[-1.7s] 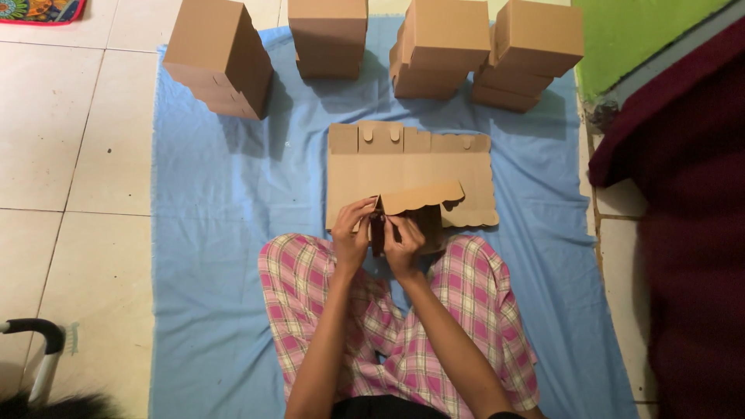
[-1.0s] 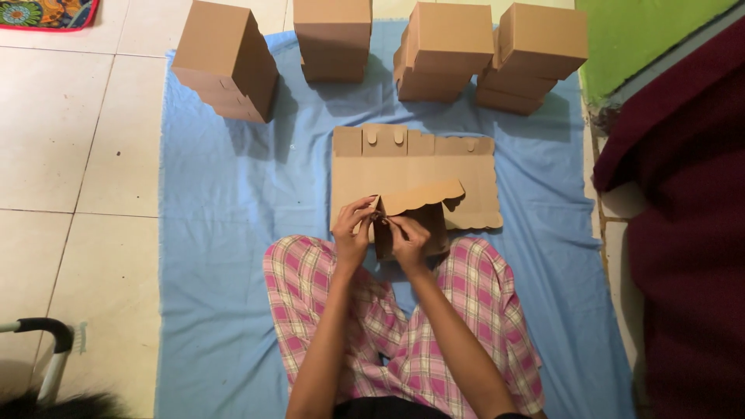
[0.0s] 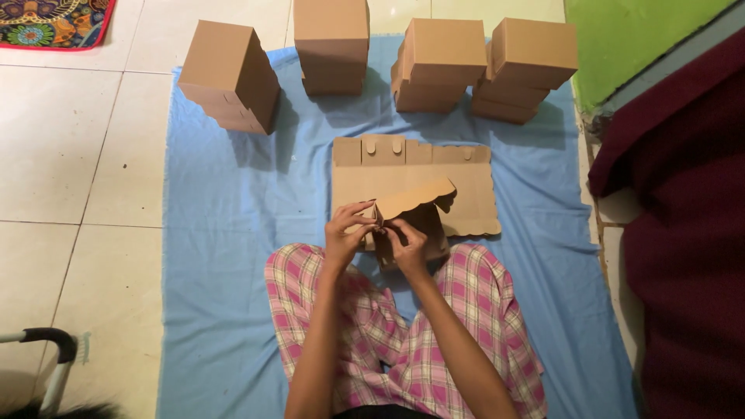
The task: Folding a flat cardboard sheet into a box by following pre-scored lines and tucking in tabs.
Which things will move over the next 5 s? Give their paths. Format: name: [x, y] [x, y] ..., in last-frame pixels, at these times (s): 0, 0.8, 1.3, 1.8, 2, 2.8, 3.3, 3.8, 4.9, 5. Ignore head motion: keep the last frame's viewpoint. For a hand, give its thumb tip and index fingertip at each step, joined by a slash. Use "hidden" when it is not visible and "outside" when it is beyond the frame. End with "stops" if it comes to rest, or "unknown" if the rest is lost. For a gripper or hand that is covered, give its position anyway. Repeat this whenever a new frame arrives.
left hand: [377, 224]/[374, 221] [371, 221]/[367, 190] [362, 216]/[369, 197] [362, 220]/[362, 202] [364, 222]/[360, 211] [364, 225]/[363, 216] [358, 224]/[359, 215] [363, 227]/[366, 222] [367, 235]/[369, 223] [365, 234]/[368, 222]
right hand: [383, 227]/[385, 223] [422, 213]/[443, 191] [444, 216]/[436, 194] [440, 221]/[429, 197] [439, 222]/[428, 198] [440, 221]/[432, 195] [404, 240]/[416, 246] [373, 236]/[374, 231] stops

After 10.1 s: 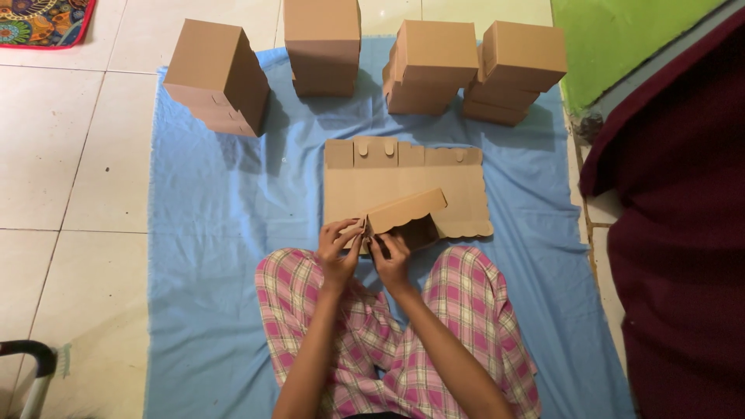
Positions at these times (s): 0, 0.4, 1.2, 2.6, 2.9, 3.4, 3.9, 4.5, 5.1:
left hand: [363, 232]/[364, 231] [360, 231]/[362, 230] [357, 230]/[360, 230] [362, 231]/[362, 231] [360, 230]/[361, 231] [367, 233]/[366, 232] [374, 239]/[355, 217] [378, 241]/[362, 219] [366, 235]/[365, 238]
right hand: [370, 238]/[371, 239] [375, 234]/[373, 238] [372, 239]/[370, 239] [377, 238]/[376, 238] [377, 238]/[373, 239] [379, 238]/[376, 237] [384, 238]/[379, 239] [385, 240]/[379, 243] [375, 237]/[377, 231]

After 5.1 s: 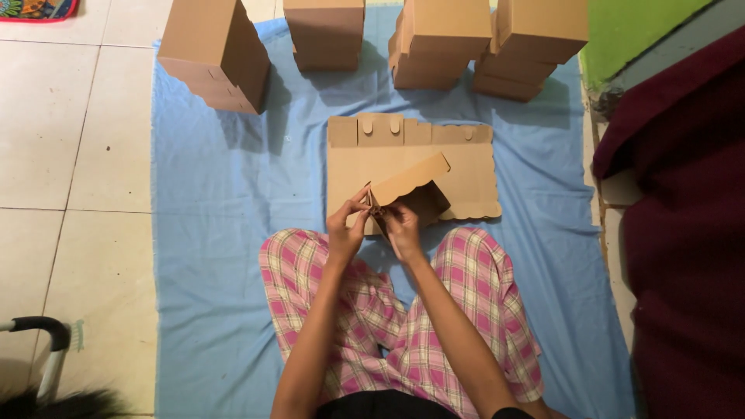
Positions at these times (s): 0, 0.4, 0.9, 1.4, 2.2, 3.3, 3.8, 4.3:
brown cardboard box with scalloped lid: [409, 196] [409, 197] [408, 193] [410, 195] [395, 180] [392, 200] [393, 204] [392, 212]
left hand: [370, 209]/[368, 212] [373, 209]/[372, 210] [385, 216]/[373, 207] [387, 213]/[372, 202] [358, 185]/[351, 173] [352, 212]/[366, 197] [361, 215]/[351, 198] [366, 222]/[351, 213]
right hand: [379, 211]/[381, 205] [379, 212]/[381, 205] [386, 214]/[391, 209] [385, 211]/[389, 204] [389, 210]/[386, 191] [432, 226]/[416, 193] [426, 207]/[427, 203] [421, 208]/[431, 207]

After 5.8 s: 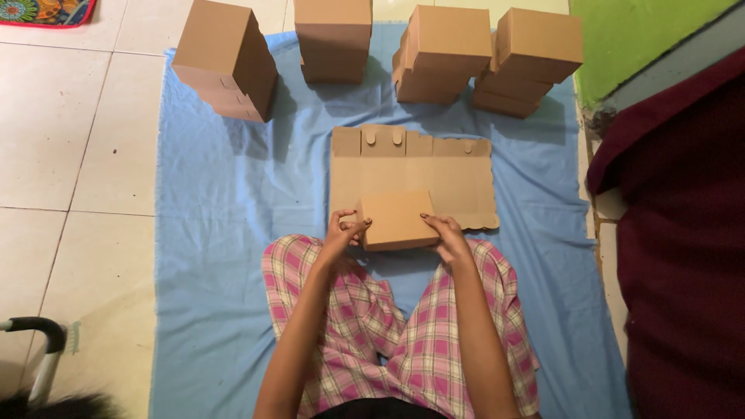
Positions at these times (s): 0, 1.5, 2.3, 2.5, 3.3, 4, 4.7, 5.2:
brown cardboard box with scalloped lid: [398, 220] [394, 209] [197, 35] [204, 35] [190, 40] stops
left hand: [367, 222]/[351, 212] [371, 222]/[349, 192] [199, 56]/[180, 79] [197, 56]/[192, 80] [287, 140]/[268, 147] [360, 228]/[339, 208] [350, 220]/[339, 208] [349, 216]/[342, 202]
right hand: [426, 214]/[435, 216] [422, 212]/[429, 188] [434, 217]/[429, 202] [430, 215]/[423, 206] [422, 218]/[421, 211] [401, 245]/[411, 208] [404, 218]/[402, 216] [418, 210]/[412, 206]

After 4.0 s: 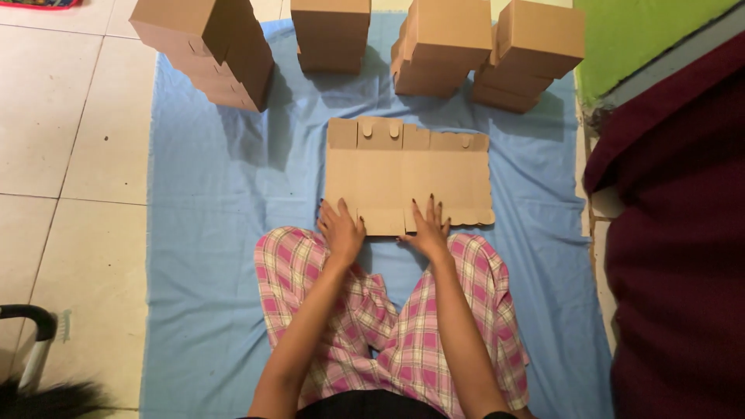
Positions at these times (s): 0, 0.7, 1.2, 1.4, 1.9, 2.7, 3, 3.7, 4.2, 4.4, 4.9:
flat die-cut cardboard sheet: [407, 178] [408, 176] [411, 175] [412, 173] [405, 177] [416, 180] [421, 187] [438, 189] [419, 174] [397, 164] [371, 171]
left hand: [361, 220]/[340, 199] [351, 211]/[340, 199] [351, 207]/[343, 193] [350, 208]/[341, 185] [345, 211]/[342, 185] [361, 226]/[364, 199] [361, 227]/[365, 202] [373, 238]/[369, 212] [392, 261]/[391, 230] [393, 258]/[393, 232] [385, 229]/[386, 229]
right hand: [402, 238]/[412, 201] [406, 211]/[404, 209] [420, 203]/[414, 198] [425, 200]/[422, 196] [407, 226]/[411, 193] [464, 206]/[506, 221] [460, 211]/[457, 204] [477, 216]/[486, 215] [469, 200]/[475, 196] [444, 178]/[451, 172] [415, 224]/[417, 226]

